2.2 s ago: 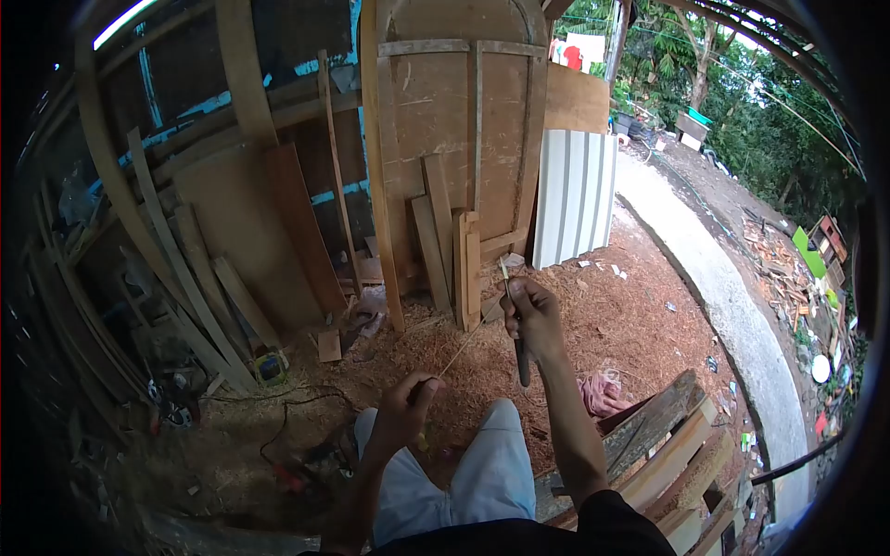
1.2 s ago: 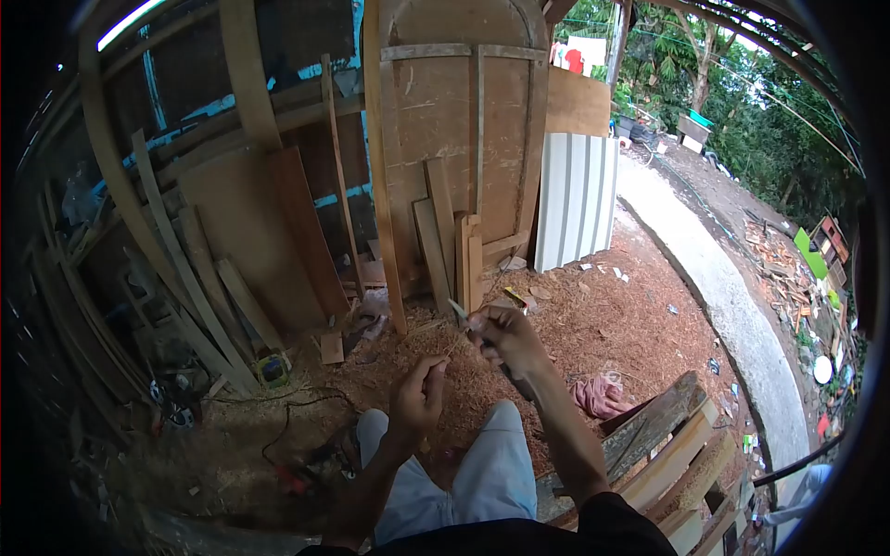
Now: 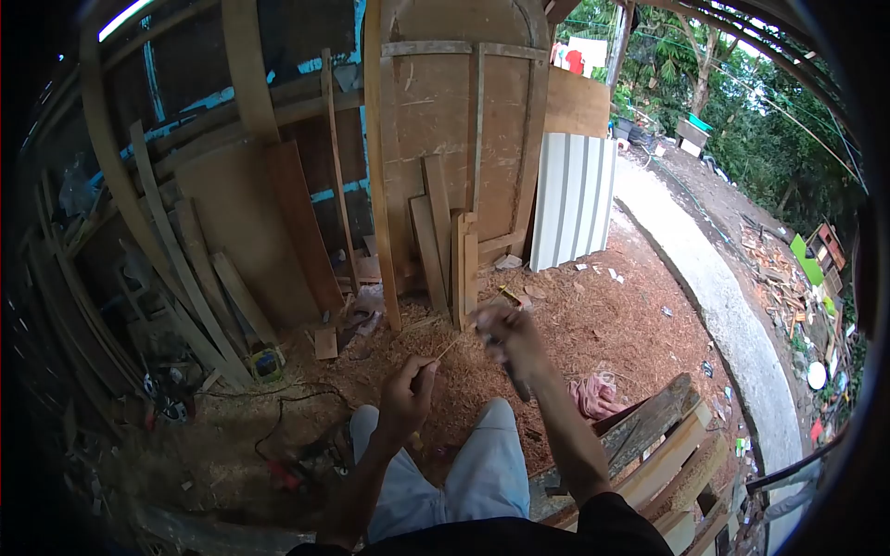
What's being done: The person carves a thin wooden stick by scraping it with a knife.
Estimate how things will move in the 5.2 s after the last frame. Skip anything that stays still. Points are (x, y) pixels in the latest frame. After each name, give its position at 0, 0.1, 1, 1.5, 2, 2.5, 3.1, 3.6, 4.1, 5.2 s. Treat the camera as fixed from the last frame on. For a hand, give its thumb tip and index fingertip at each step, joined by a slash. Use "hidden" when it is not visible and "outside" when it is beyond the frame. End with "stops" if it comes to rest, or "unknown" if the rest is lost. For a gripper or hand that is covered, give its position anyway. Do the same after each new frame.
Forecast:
small knife with dark handle: (502, 350) (472, 370) (476, 356) (458, 365) (501, 345) (480, 348) (481, 335) (501, 316) (510, 317) (471, 303)
thin wooden stick: (445, 352) (444, 351) (439, 341) (446, 338) (445, 350) (445, 352) (437, 359) (431, 369) (437, 361) (431, 344)
left hand: (434, 367)/(437, 367) (435, 366)/(436, 362) (421, 367)/(422, 360) (426, 364)/(428, 363) (427, 368)/(429, 372) (432, 369)/(435, 372) (423, 374)/(429, 376) (418, 384)/(423, 386) (422, 375)/(432, 376) (415, 382)/(421, 385)
right hand: (482, 314)/(478, 325) (457, 336)/(455, 347) (452, 330)/(450, 337) (439, 347)/(438, 356) (484, 311)/(479, 322) (461, 319)/(460, 334) (465, 306)/(458, 315) (494, 285)/(486, 293) (489, 282)/(483, 291) (442, 270)/(443, 280)

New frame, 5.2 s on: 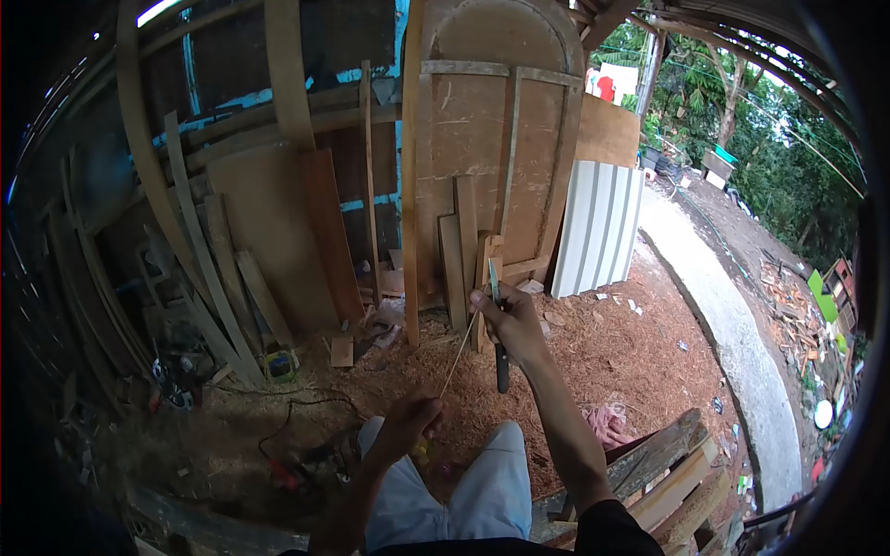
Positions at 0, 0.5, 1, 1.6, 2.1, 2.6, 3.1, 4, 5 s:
small knife with dark handle: (499, 327) (504, 363) (501, 358) (480, 388) (473, 424) (508, 392) (466, 429) (472, 425) (504, 404)
thin wooden stick: (455, 363) (454, 349) (463, 365) (455, 369) (450, 405) (460, 404) (446, 418) (445, 414) (452, 418)
left hand: (435, 399)/(441, 403) (443, 374)/(450, 362) (448, 386)/(457, 385) (444, 387)/(451, 389) (441, 416)/(440, 414) (441, 424)/(440, 426) (435, 418)/(436, 419) (435, 424)/(438, 427) (438, 432)/(441, 437)
right hand: (474, 293)/(474, 302) (492, 326)/(476, 317) (483, 335)/(478, 349) (463, 363)/(457, 372) (457, 399)/(451, 407) (498, 361)/(490, 370) (451, 407)/(443, 402) (455, 405)/(448, 408) (494, 377)/(486, 386)

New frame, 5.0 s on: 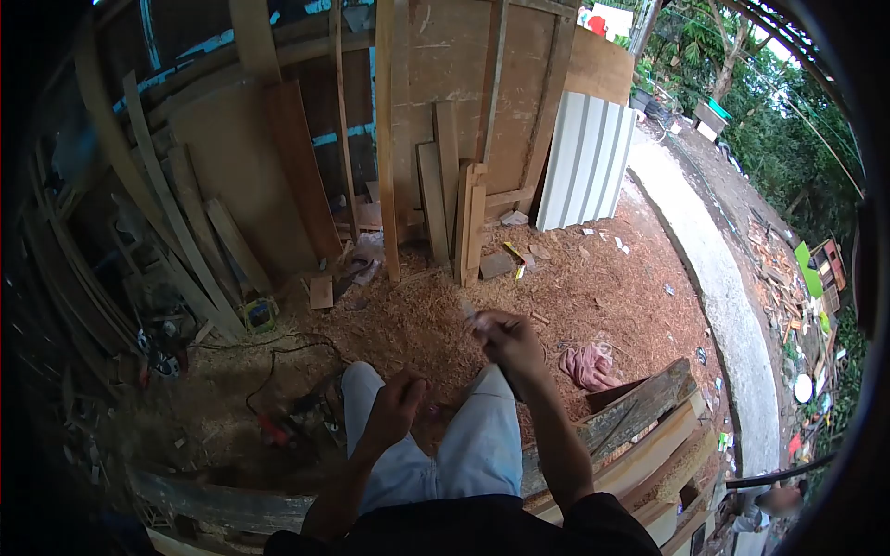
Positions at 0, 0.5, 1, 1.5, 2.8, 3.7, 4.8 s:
small knife with dark handle: (494, 350) (487, 347) (541, 279) (485, 326) (517, 308) (499, 297) (542, 258)
thin wooden stick: (437, 367) (441, 346) (433, 337) (443, 324) (445, 293) (454, 233) (463, 292)
left hand: (422, 384)/(425, 388) (425, 365)/(432, 369) (414, 361)/(421, 366) (427, 349)/(432, 349) (422, 341)/(431, 343) (420, 305)/(423, 301) (438, 323)/(440, 323)
right hand: (482, 320)/(472, 330) (475, 316)/(464, 320) (536, 234)/(526, 235) (465, 297)/(457, 304) (489, 272)/(486, 267) (490, 263)/(477, 263) (531, 211)/(516, 221)

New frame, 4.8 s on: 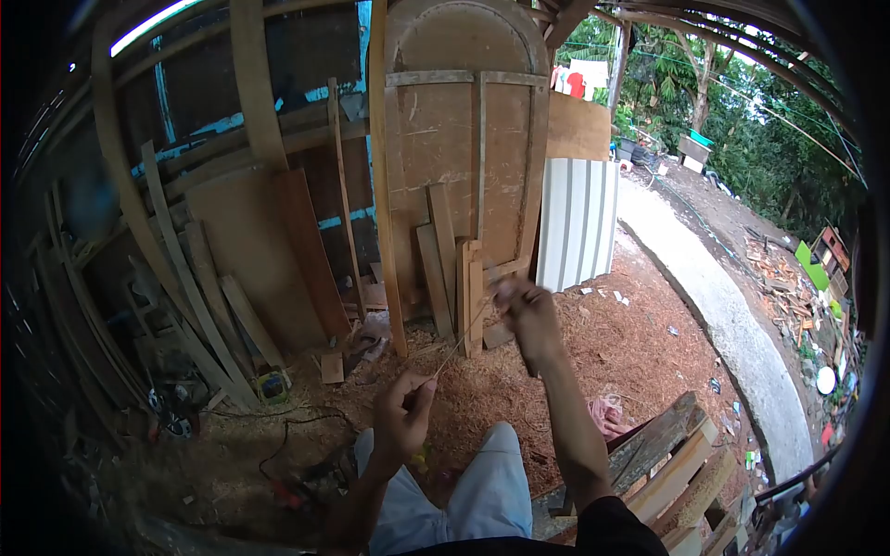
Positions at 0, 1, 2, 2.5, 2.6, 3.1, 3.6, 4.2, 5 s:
small knife with dark handle: (516, 322) (459, 359) (469, 385) (469, 391) (468, 387) (457, 415) (490, 338) (502, 362) (467, 364)
thin wooden stick: (451, 356) (430, 348) (414, 308) (417, 318) (420, 310) (406, 328) (452, 332) (459, 364) (446, 359)
left hand: (431, 382)/(433, 383) (418, 369)/(424, 369) (412, 329)/(418, 320) (404, 301)/(411, 296) (412, 302)/(419, 295) (393, 288)/(398, 285) (442, 353)/(445, 351) (448, 384)/(449, 378) (438, 371)/(438, 368)
right hand: (503, 285)/(493, 294) (437, 338)/(430, 349) (446, 361)/(443, 359) (447, 370)/(447, 371) (445, 366)/(446, 371) (434, 397)/(439, 406) (479, 306)/(468, 306) (485, 335)/(479, 344) (449, 347)/(445, 354)

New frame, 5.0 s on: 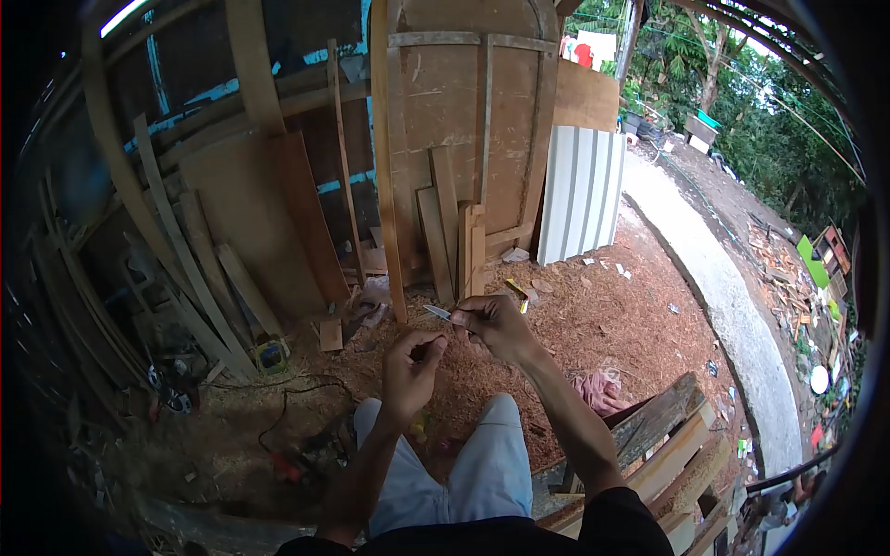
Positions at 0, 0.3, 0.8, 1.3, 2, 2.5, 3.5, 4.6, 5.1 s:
small knife with dark handle: (474, 334) (533, 290) (468, 360) (473, 342) (513, 296) (464, 334) (458, 358) (468, 347) (486, 321)
thin wooden stick: (452, 328) (445, 344) (453, 316) (450, 316) (455, 340) (441, 334) (440, 335) (450, 304) (451, 297)
left hand: (442, 341)/(443, 337) (429, 365)/(431, 362) (436, 350)/(440, 347) (433, 348)/(432, 341) (439, 362)/(440, 355) (427, 356)/(439, 356) (427, 358)/(431, 358) (430, 355)/(436, 355) (440, 338)/(444, 337)
right hand: (455, 315)/(451, 323) (524, 257)/(517, 263) (452, 340)/(443, 343) (460, 317)/(449, 322) (502, 259)/(493, 268) (451, 311)/(439, 315) (442, 334)/(440, 345) (450, 330)/(443, 334) (459, 300)/(458, 297)

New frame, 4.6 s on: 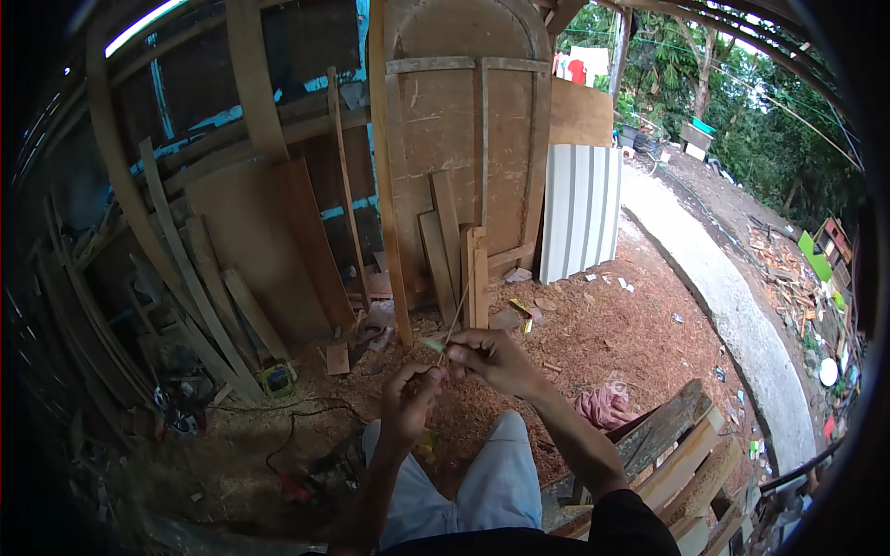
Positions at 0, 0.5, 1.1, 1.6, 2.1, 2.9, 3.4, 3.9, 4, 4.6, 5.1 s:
small knife with dark handle: (471, 364) (488, 339) (487, 343) (486, 348) (487, 341) (510, 320) (472, 343) (467, 349) (476, 343) (476, 336) (473, 346)
thin wooden stick: (453, 324) (454, 316) (447, 312) (453, 321) (454, 330) (454, 346) (448, 334) (429, 292) (427, 293) (453, 287) (444, 289)
left hand: (435, 372)/(441, 372) (445, 356)/(448, 355) (441, 348)/(441, 352) (447, 344)/(448, 346) (442, 358)/(443, 353) (435, 379)/(433, 377) (439, 357)/(439, 357) (413, 350)/(420, 350) (412, 350)/(421, 349) (433, 343)/(434, 344) (428, 340)/(429, 337)
right hand: (454, 348)/(447, 352) (462, 319)/(460, 317) (461, 327)/(462, 331) (469, 328)/(458, 320) (468, 316)/(462, 312) (497, 286)/(489, 294) (453, 324)/(452, 333) (451, 320)/(446, 329) (462, 310)/(456, 320) (446, 315)/(451, 318) (453, 321)/(443, 317)

